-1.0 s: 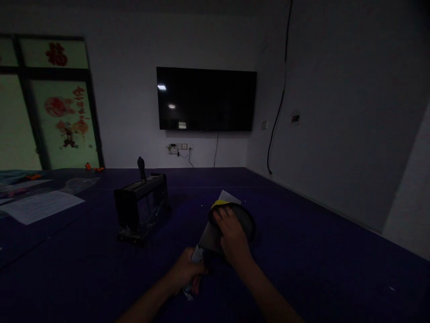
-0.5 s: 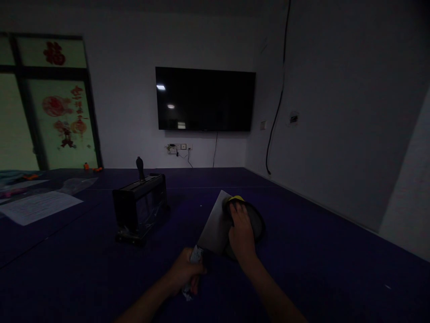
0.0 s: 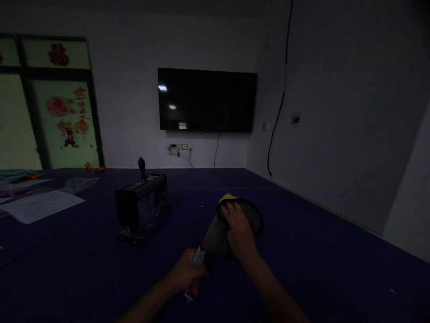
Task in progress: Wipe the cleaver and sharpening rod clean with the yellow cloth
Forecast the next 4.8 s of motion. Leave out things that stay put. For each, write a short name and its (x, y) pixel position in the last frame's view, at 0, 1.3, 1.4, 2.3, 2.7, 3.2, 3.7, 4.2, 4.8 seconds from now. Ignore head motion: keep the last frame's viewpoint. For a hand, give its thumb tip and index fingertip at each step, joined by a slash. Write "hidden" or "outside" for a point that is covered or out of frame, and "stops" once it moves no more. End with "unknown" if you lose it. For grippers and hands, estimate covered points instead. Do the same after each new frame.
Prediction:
steel cleaver with patterned handle: (212, 238) (200, 222) (202, 225) (196, 224) (206, 229) (212, 235) (199, 223) (196, 222) (205, 220)
yellow and gray cloth: (241, 222) (219, 234) (222, 232) (224, 233) (236, 228) (250, 222) (225, 233) (233, 230) (221, 252)
left hand: (210, 275)/(201, 278) (201, 260)/(196, 269) (203, 261)/(196, 270) (198, 254)/(192, 258) (204, 264)/(196, 267) (205, 272)/(198, 272) (202, 255)/(195, 259) (194, 240)/(194, 251) (201, 246)/(197, 246)
right hand: (236, 229)/(220, 208) (217, 244)/(196, 230) (220, 242)/(200, 226) (225, 245)/(203, 228) (233, 234)/(216, 216) (244, 227)/(233, 206) (223, 242)/(205, 229) (229, 241)/(213, 221) (221, 225)/(218, 215)

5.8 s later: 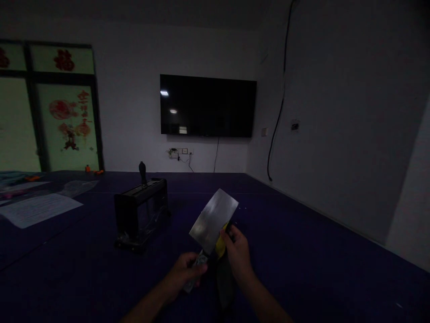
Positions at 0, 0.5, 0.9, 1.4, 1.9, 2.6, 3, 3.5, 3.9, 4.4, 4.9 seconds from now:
steel cleaver with patterned handle: (209, 231) (202, 231) (197, 227) (198, 227) (201, 229) (201, 226) (205, 229) (207, 225) (211, 223) (204, 225) (210, 229)
yellow and gray cloth: (224, 261) (225, 251) (214, 251) (215, 251) (220, 243) (214, 246) (222, 243) (212, 245) (214, 243) (214, 246) (221, 240)
left hand: (208, 266)/(203, 267) (210, 264)/(207, 267) (209, 263)/(207, 265) (208, 265)/(208, 264) (211, 269)/(208, 266) (210, 266)/(208, 266) (211, 272)/(210, 268) (211, 265)/(208, 265) (212, 267)/(207, 266) (211, 263)/(209, 265) (212, 276)/(213, 267)
right hand: (221, 229)/(219, 228) (231, 226)/(224, 225) (203, 263)/(195, 250) (203, 264)/(193, 251) (209, 247)/(203, 236) (200, 263)/(190, 249) (205, 251)/(198, 238) (197, 264)/(187, 248) (198, 259)/(191, 245) (199, 263)/(189, 249) (205, 249)/(199, 236)

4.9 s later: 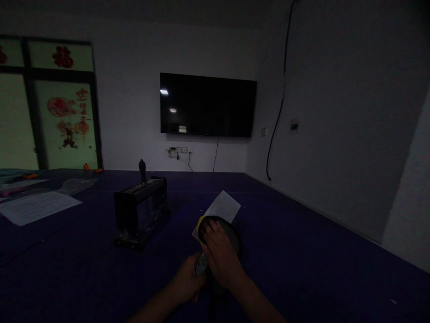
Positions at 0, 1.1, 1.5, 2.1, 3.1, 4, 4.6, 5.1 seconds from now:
steel cleaver with patterned handle: (210, 228) (203, 224) (207, 231) (207, 232) (210, 234) (211, 230) (213, 237) (210, 228)
yellow and gray cloth: (220, 239) (216, 244) (229, 239) (231, 236) (242, 231) (226, 240) (236, 234) (223, 241)
left hand: (211, 274)/(212, 265) (209, 266)/(207, 262) (209, 274)/(207, 268) (210, 273)/(206, 269) (209, 278)/(206, 274) (208, 277)/(208, 269) stops
right hand: (204, 247)/(198, 234) (203, 256)/(194, 244) (217, 242)/(209, 229) (218, 237)/(213, 224) (232, 227)/(229, 213) (209, 247)/(202, 236) (221, 234)/(215, 221) (208, 247)/(201, 236)

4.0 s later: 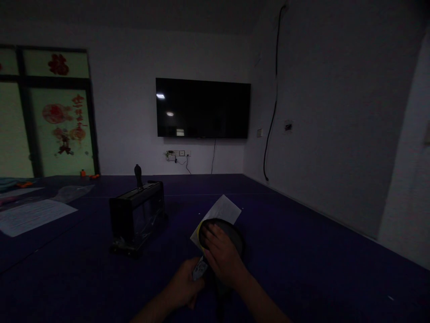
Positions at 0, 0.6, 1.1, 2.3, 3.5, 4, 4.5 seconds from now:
steel cleaver with patterned handle: (210, 233) (211, 240) (208, 231) (209, 238) (207, 235) (210, 237) (200, 232)
yellow and gray cloth: (224, 242) (233, 236) (221, 243) (230, 239) (224, 245) (238, 236) (224, 243)
left hand: (207, 281)/(207, 273) (208, 285)/(209, 277) (208, 280)/(208, 274) (209, 282)/(208, 278) (211, 278)/(209, 274) (209, 281)/(206, 277) (207, 272)/(204, 270)
right hand: (207, 250)/(200, 240) (219, 236)/(213, 224) (206, 251)/(199, 240) (218, 239)/(212, 226) (211, 247)/(203, 234) (229, 230)/(226, 216) (213, 246)/(207, 233)

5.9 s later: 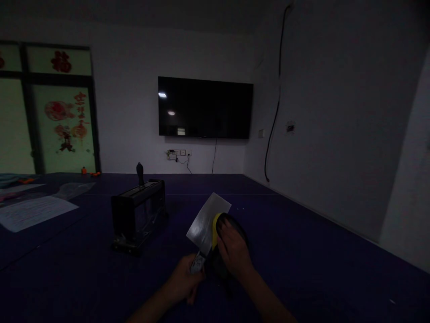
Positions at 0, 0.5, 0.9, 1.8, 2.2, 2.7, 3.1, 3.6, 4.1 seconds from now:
steel cleaver with patterned handle: (204, 233) (200, 229) (198, 227) (207, 226) (202, 229) (193, 224) (194, 225) (211, 233) (223, 230)
yellow and gray cloth: (229, 242) (222, 246) (218, 249) (211, 248) (219, 246) (217, 255) (218, 270) (222, 273) (222, 273)
left hand: (205, 276)/(204, 271) (204, 274)/(205, 269) (208, 270)/(206, 266) (208, 272)/(206, 272) (209, 274)/(208, 267) (204, 262)/(199, 261) (205, 263)/(200, 262) (210, 275)/(208, 263) (210, 275)/(200, 239)
right hand: (220, 240)/(214, 226) (211, 254)/(202, 244) (206, 261)/(196, 249) (193, 263)/(185, 250) (204, 247)/(198, 236) (214, 251)/(208, 245) (210, 247)/(210, 249) (216, 231)/(218, 249) (228, 225)/(229, 236)

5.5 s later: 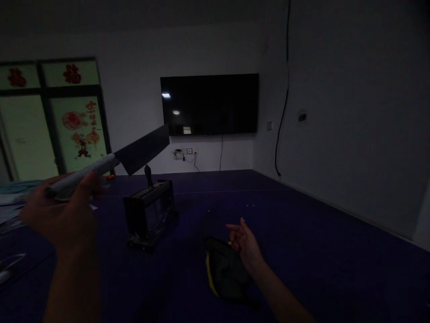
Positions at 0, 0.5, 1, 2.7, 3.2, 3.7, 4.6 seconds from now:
steel cleaver with patterned handle: hidden (126, 152) (126, 161) (140, 172) (149, 179) (153, 183) (153, 186)
black-handled sharpening rod: (149, 179) (149, 179) hidden hidden hidden hidden (146, 164)
right hand: (240, 218)/(228, 228) (230, 225)/(221, 235) stops

